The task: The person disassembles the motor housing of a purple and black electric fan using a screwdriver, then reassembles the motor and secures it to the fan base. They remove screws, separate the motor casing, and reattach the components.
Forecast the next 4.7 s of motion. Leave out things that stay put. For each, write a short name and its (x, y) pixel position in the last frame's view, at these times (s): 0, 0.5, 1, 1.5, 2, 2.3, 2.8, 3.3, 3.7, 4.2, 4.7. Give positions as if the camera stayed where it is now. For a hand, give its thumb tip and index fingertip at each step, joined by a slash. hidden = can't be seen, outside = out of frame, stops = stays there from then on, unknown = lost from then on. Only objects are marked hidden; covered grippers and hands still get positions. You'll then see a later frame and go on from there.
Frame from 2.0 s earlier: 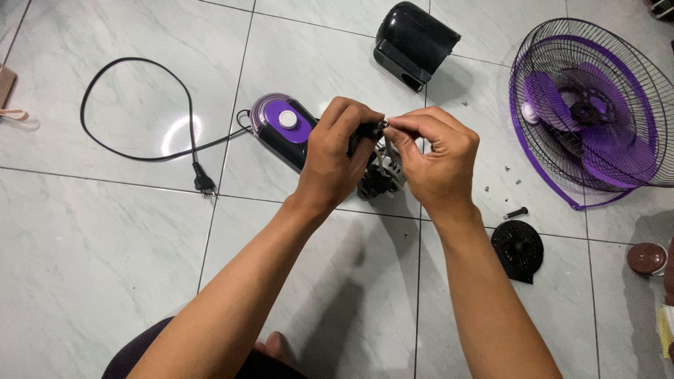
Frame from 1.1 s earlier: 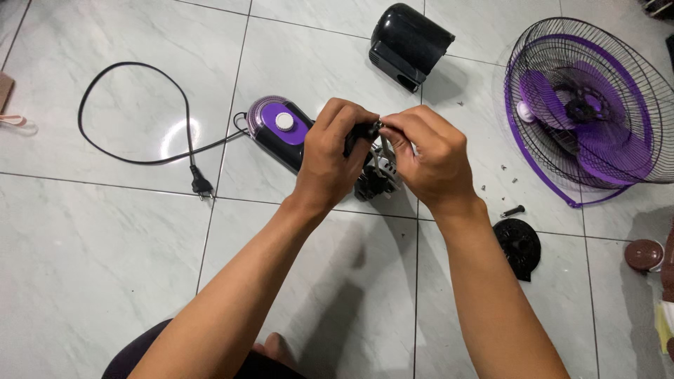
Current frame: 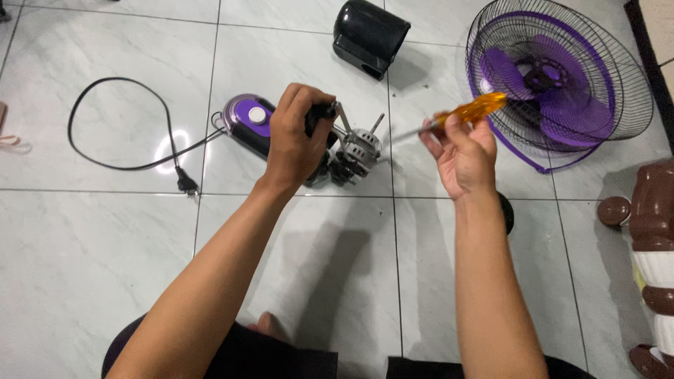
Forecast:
orange-handled screwdriver: (455, 116) (446, 125) (448, 125) (435, 115) (429, 118) (423, 117) (411, 120) (405, 122) (404, 124) (403, 127) (405, 133)
right hand: (451, 119)/(458, 109) (452, 127)/(520, 125) (444, 126)/(539, 128) (434, 115)/(524, 119) (421, 120)/(506, 122) (451, 129)/(479, 106) (430, 135)/(435, 114) (419, 143)/(426, 117) (417, 141)/(427, 124) (407, 153)/(422, 118) (411, 150)/(415, 125)

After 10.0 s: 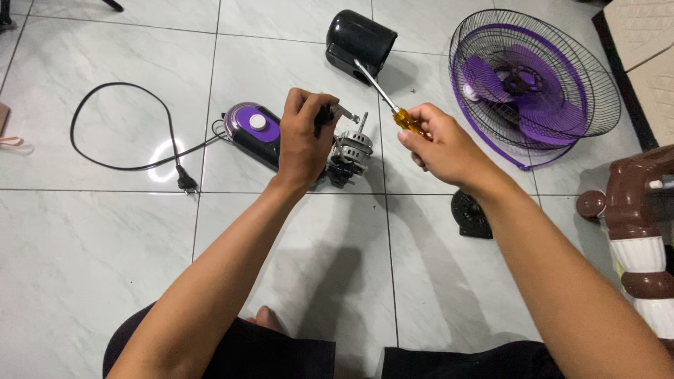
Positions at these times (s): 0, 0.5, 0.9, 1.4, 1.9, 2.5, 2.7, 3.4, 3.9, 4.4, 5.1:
orange-handled screwdriver: (400, 115) (391, 121) (401, 132) (397, 133) (397, 127) (397, 127) (435, 128) (418, 157) stops
purple and black fan base: (265, 137) (266, 136) (266, 135) (264, 135) (264, 136) (263, 134) (266, 133) (290, 135) stops
silver fan motor: (351, 153) (353, 153) (353, 151) (351, 151) (350, 152) (350, 151) (355, 149) (367, 146) (367, 146) (364, 148) (362, 150)
left hand: (339, 114)/(335, 102) (333, 116)/(338, 102) (338, 113)/(337, 101) (334, 115)/(335, 103) (322, 119)/(335, 102) (324, 115)/(333, 103) (335, 113)/(336, 99) (336, 153)/(323, 91) (328, 127)/(324, 95) (337, 136)/(332, 100) (335, 138)/(331, 104)
right hand: (400, 134)/(401, 127) (388, 143)/(392, 131) (410, 151)/(397, 125) (408, 151)/(393, 128) (415, 140)/(387, 124) (418, 140)/(397, 123) (440, 148)/(439, 121) (410, 168)/(421, 151) (409, 162)/(427, 145) (360, 137)/(362, 154) (360, 142)/(361, 149)

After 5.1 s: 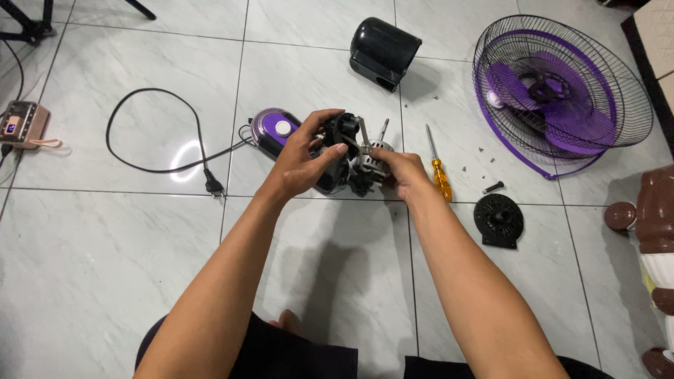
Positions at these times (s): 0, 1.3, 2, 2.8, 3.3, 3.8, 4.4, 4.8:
silver fan motor: (375, 159) (426, 162) (414, 161) (407, 133) (396, 140) (371, 137) stops
left hand: (347, 149)/(343, 114) (350, 145)/(339, 113) (353, 152)/(344, 114) (351, 152)/(343, 115) (355, 156)/(348, 118) (357, 156)/(351, 116) (354, 152)/(349, 109) (343, 145)/(310, 112)
right hand: (374, 149)/(375, 156) (418, 172)/(453, 151) (402, 180)/(443, 134) (407, 160)/(438, 86) (402, 167)/(431, 96) (381, 161)/(406, 97) (376, 155)/(407, 96) (363, 153)/(403, 97)

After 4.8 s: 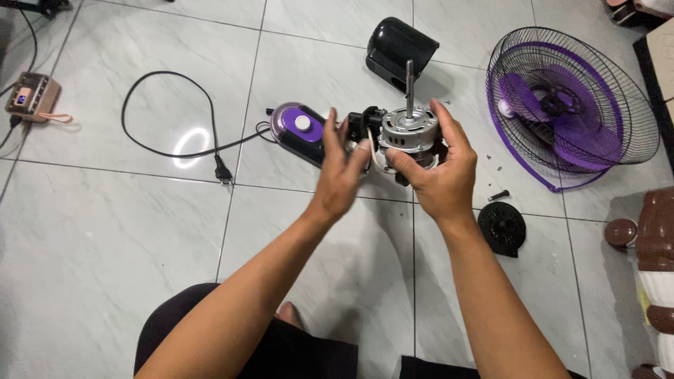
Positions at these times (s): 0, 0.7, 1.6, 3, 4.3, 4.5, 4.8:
purple and black fan base: (314, 140) (310, 151) (334, 181) (333, 176) (328, 180) stops
silver fan motor: (410, 133) (412, 125) (394, 83) (379, 83) stops
small metal screw: (422, 108) (422, 108) (422, 108) (422, 108) (361, 141) (354, 143) (353, 141)
left hand: (365, 144)/(334, 108) (359, 165)/(354, 122) (360, 121)/(363, 104) (353, 119)/(352, 108) stops
right hand: (387, 153)/(431, 102) (398, 163)/(431, 89) (412, 107)/(410, 47) (423, 127)/(429, 118) (363, 147)/(388, 135) (356, 148)/(380, 136) (356, 146)/(381, 136)

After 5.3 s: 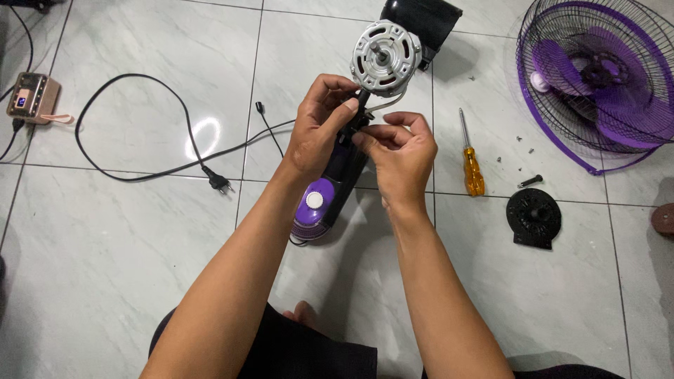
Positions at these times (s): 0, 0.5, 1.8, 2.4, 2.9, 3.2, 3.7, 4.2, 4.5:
silver fan motor: (384, 58) (383, 57) (382, 56) (383, 55) (379, 55) (378, 52) (369, 53) stops
left hand: (354, 105)/(354, 90) (353, 104)/(355, 89) (351, 104)/(354, 90) (352, 103)/(355, 91) (350, 103)/(353, 89) (349, 102)/(351, 86) (353, 135)/(347, 92) stops
right hand: (356, 136)/(381, 119) (355, 134)/(378, 117) (356, 135)/(359, 130) (361, 129)/(358, 126) (358, 130)/(357, 126) (356, 128)/(357, 121) (355, 130)/(360, 127) (355, 132)/(357, 128) (354, 129)/(364, 126)

